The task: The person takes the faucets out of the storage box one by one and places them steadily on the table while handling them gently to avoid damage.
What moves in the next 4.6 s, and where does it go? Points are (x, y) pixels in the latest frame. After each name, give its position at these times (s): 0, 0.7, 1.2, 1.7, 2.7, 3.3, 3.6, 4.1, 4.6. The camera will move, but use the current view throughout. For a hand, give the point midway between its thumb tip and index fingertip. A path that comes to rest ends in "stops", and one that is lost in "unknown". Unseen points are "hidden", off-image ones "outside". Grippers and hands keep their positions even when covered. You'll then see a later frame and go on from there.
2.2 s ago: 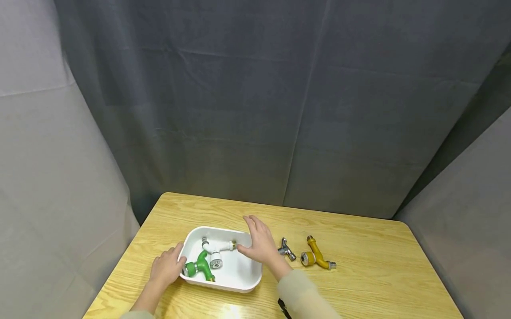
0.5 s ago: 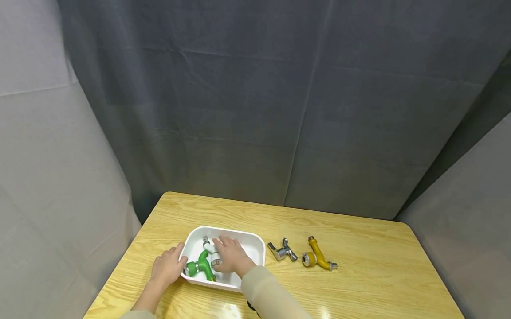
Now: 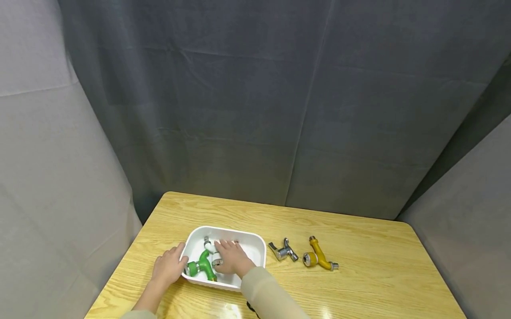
white faucet: (215, 251) (216, 253) (219, 255) (221, 259) (223, 259) (223, 252) (227, 247) (238, 238) (256, 238)
right hand: (224, 252) (226, 254) (229, 257) (231, 261) (231, 262) (231, 254) (234, 249) (244, 240) (262, 240)

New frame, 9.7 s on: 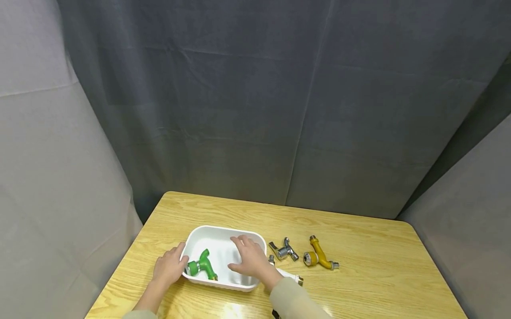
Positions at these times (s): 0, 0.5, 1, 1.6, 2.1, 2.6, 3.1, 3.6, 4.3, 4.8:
green faucet: (204, 265) (204, 265) (204, 265) (203, 264) (204, 265) (208, 266) (213, 265) (214, 264) stops
right hand: (238, 248) (227, 252) (219, 256) (214, 259) (215, 262) (218, 264) (224, 261) (227, 261) (228, 263) (230, 265)

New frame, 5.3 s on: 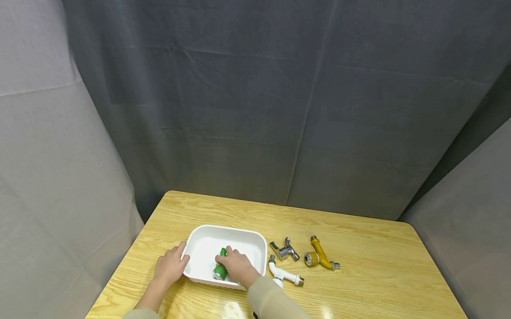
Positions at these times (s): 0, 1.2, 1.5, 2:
green faucet: (222, 265) (227, 247) (237, 244) hidden
right hand: (231, 263) (236, 244) (244, 242) unknown

